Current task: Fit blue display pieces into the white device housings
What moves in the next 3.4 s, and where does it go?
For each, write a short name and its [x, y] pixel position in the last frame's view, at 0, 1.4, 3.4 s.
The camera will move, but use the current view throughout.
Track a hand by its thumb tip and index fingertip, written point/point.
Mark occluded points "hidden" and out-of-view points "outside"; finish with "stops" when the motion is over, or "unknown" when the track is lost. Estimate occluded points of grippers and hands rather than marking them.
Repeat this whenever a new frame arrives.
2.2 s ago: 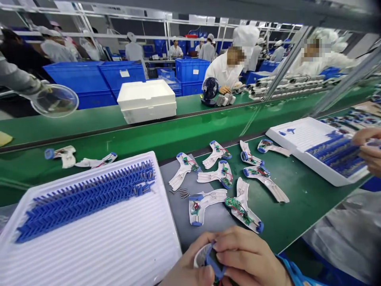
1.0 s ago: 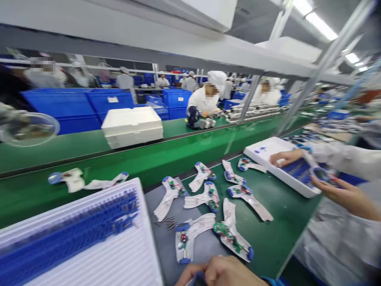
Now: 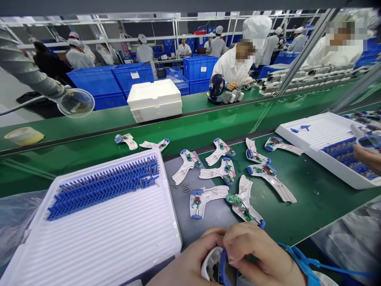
white housing with blue display: [218, 266] [217, 237] [297, 160]
white housing with blue display: [127, 141] [127, 141] [178, 123]
left hand: outside/[238, 251] outside/[231, 227] [190, 136]/[190, 133]
right hand: [235, 258]/[237, 266] [242, 246]/[223, 232] unknown

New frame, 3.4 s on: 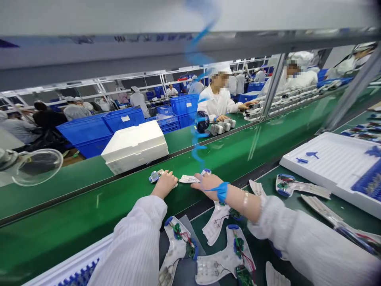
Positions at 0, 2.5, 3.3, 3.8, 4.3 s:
white housing with blue display: [158, 176] [201, 242] [198, 241] stops

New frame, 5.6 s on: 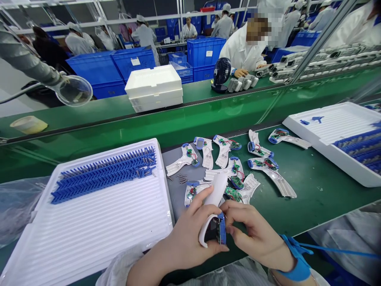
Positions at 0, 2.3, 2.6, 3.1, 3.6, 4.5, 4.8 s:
white housing with blue display: [215, 214] [235, 219] [226, 232] [275, 174] [319, 158] stops
white housing with blue display: [231, 169] [231, 169] [231, 169] [231, 169] [231, 169] [225, 234] [214, 202]
left hand: [225, 248]/[221, 216] [237, 222]/[230, 193] [224, 210]/[235, 199] [225, 201]/[225, 198] [222, 203]/[223, 206] [233, 237]/[243, 219] [220, 236]/[225, 198]
right hand: [230, 228]/[234, 239] [242, 227]/[241, 222] [244, 221]/[229, 214] [290, 188]/[280, 181] [245, 190]/[245, 184] [258, 257]/[231, 246] [252, 230]/[232, 204]

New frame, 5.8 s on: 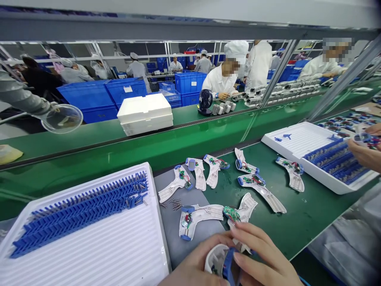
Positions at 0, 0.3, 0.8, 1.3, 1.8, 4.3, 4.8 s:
white housing with blue display: [223, 261] [221, 256] [220, 258] [221, 259] [224, 266] [277, 177] [277, 177]
white housing with blue display: [215, 168] [215, 168] [215, 168] [215, 168] [215, 168] [220, 258] [204, 223]
right hand: [246, 269]/[232, 260] [245, 273]/[232, 268] [242, 270]/[232, 269] [239, 264]/[236, 270] [239, 257]/[244, 269] [235, 251]/[215, 241] [228, 271]/[215, 255]

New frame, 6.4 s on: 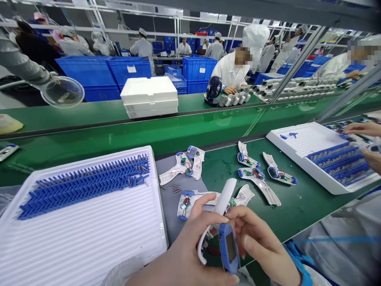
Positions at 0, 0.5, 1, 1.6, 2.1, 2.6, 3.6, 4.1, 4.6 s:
white housing with blue display: [220, 235] [214, 224] [211, 221] [206, 221] [218, 227] [288, 178] [300, 182] stops
white housing with blue display: [241, 199] [241, 199] [241, 199] [241, 199] [241, 199] [241, 199] [208, 207] [220, 235] [222, 239]
left hand: outside/[228, 222] [240, 275]/[219, 215] [232, 251]/[220, 218] [216, 232]/[211, 201] [206, 203]/[211, 200] [205, 207]/[209, 205] [202, 228]/[214, 201] [224, 239]/[223, 225] [221, 251]/[229, 230]
right hand: [246, 236]/[229, 219] [225, 231]/[216, 221] [222, 232]/[220, 226] [221, 226]/[221, 218] [234, 221]/[225, 211] [297, 192]/[292, 189] [227, 224]/[217, 213] [233, 256]/[226, 251] [240, 269]/[227, 255]

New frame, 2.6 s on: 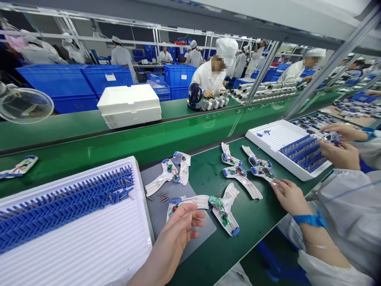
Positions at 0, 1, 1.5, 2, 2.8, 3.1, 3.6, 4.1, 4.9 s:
white housing with blue display: [264, 173] [272, 176] [272, 176] [272, 176] [272, 176] [272, 176] hidden hidden hidden
white housing with blue display: [225, 209] [192, 212] [212, 237] [209, 242] [198, 248] [204, 259] [204, 259] [203, 258] [200, 234]
left hand: [191, 213]/[195, 210] [190, 235]/[200, 205] [210, 242]/[210, 228] [203, 255]/[213, 232] [201, 252]/[215, 228] [212, 269]/[223, 245] [210, 270]/[219, 237] [212, 271]/[221, 239] outside/[207, 217]
right hand: [273, 184]/[270, 182] [213, 226]/[203, 216] [216, 258]/[209, 254] [221, 270]/[210, 258] [219, 267]/[213, 254] [223, 247]/[218, 255] [220, 244]/[221, 250] [220, 242]/[220, 246] [215, 236]/[204, 226]

